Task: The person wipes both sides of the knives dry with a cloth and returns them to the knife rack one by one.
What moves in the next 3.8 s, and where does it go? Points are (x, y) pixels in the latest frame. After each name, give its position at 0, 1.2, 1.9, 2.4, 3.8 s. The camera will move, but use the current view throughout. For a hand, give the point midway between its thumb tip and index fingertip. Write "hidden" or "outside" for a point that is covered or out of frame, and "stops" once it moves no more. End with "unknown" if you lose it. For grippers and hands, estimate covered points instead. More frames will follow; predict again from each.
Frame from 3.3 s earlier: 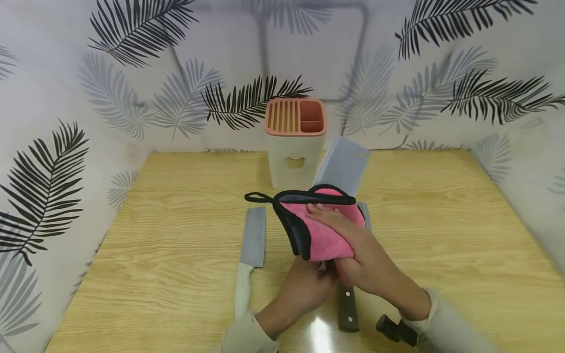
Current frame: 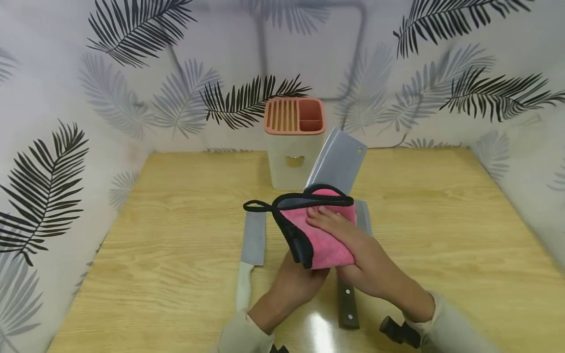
pink cloth with black trim: (316, 229) (393, 180) (318, 217) (361, 173) (388, 175)
cleaver with worn black handle: (331, 180) (327, 212) (333, 177) (331, 223) (298, 247)
left hand: (323, 243) (331, 259) (328, 249) (331, 268) (316, 275)
right hand: (320, 231) (386, 179) (319, 216) (359, 170) (387, 172)

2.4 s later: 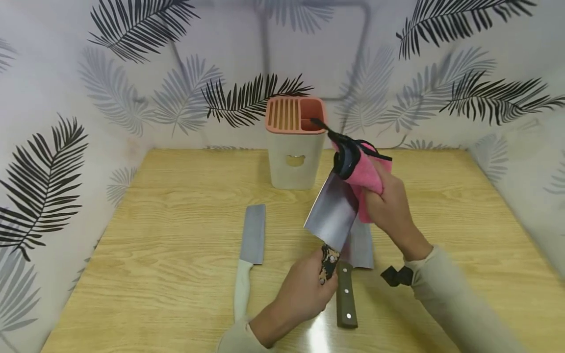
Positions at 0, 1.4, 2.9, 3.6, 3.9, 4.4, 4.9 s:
pink cloth with black trim: (362, 174) (389, 176) (387, 179) (385, 180) (385, 179) (354, 196) (316, 219)
cleaver with worn black handle: (332, 223) (298, 246) stops
white-handled knife: (247, 258) (247, 258) (248, 258) (240, 245) (245, 237) (290, 224) (330, 167)
left hand: (331, 267) (315, 274) (252, 272) (247, 263) (256, 253) (300, 248) (317, 253)
right hand: (360, 171) (388, 173) (388, 175) (387, 175) (386, 176) (354, 190) (317, 221)

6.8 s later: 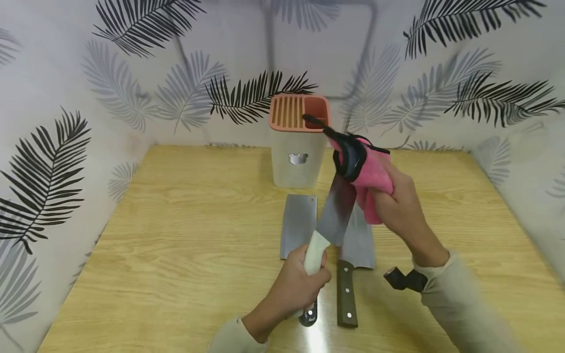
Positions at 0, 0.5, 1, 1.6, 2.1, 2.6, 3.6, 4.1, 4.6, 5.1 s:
pink cloth with black trim: (364, 173) (347, 216) (314, 228) (388, 154) (333, 225) (327, 214) (315, 226) (338, 199) (404, 148) (314, 225)
white-handled knife: (326, 229) (305, 215) (325, 174) (328, 228) (326, 177) (310, 245) (315, 232) (317, 227) (319, 218) (326, 167)
left hand: (324, 263) (314, 245) (319, 241) (325, 261) (319, 240) (321, 249) unknown
right hand: (361, 170) (349, 204) (317, 225) (381, 164) (335, 216) (331, 214) (324, 224) (337, 196) (392, 159) (317, 225)

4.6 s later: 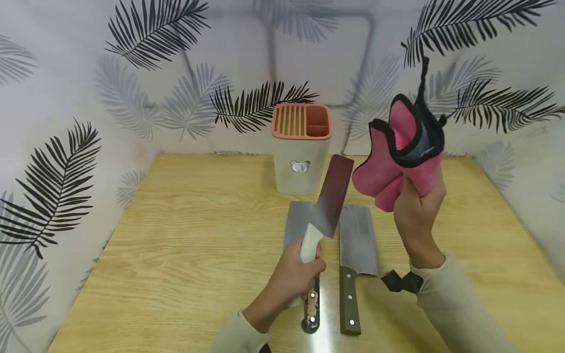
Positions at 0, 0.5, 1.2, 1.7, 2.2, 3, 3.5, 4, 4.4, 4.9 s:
pink cloth with black trim: (403, 153) (315, 230) (369, 182) (397, 175) (316, 226) (384, 151) (367, 191) (325, 215) (372, 163) (336, 213)
white-handled knife: (320, 224) (327, 173) (329, 230) (323, 222) (327, 226) (334, 233) (332, 226) (346, 165) (338, 235) (337, 201)
left hand: (320, 255) (315, 244) (329, 257) (327, 242) unknown
right hand: (391, 164) (318, 230) (368, 179) (390, 184) (320, 228) (383, 154) (354, 198) (328, 217) (370, 161) (341, 207)

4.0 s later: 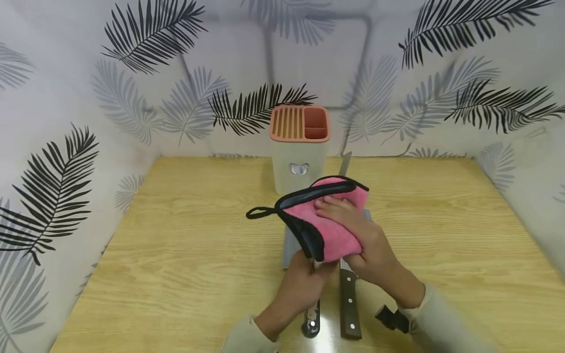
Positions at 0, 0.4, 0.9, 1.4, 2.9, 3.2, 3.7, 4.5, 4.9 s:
pink cloth with black trim: (324, 218) (370, 165) (334, 216) (319, 222) (321, 224) (336, 197) (390, 168) (343, 198) (410, 166)
white-handled knife: (344, 167) (337, 237) (336, 203) (336, 171) (334, 169) (324, 238) (337, 238) (330, 245) (336, 239)
left hand: (334, 253) (338, 265) unknown
right hand: (327, 220) (369, 163) (340, 210) (318, 224) (322, 226) (339, 204) (386, 169) (341, 205) (403, 166)

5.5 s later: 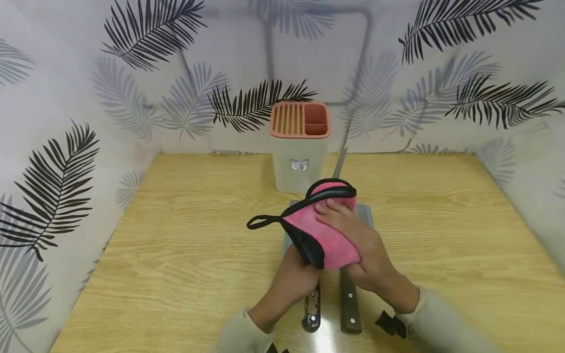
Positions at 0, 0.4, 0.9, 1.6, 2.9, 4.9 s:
pink cloth with black trim: (322, 227) (351, 185) (402, 163) (315, 229) (318, 228) (411, 162)
white-handled knife: (333, 232) (331, 231) (329, 229) hidden (335, 174) (341, 236)
right hand: (326, 221) (351, 189) (399, 160) (320, 228) (325, 227) (401, 164)

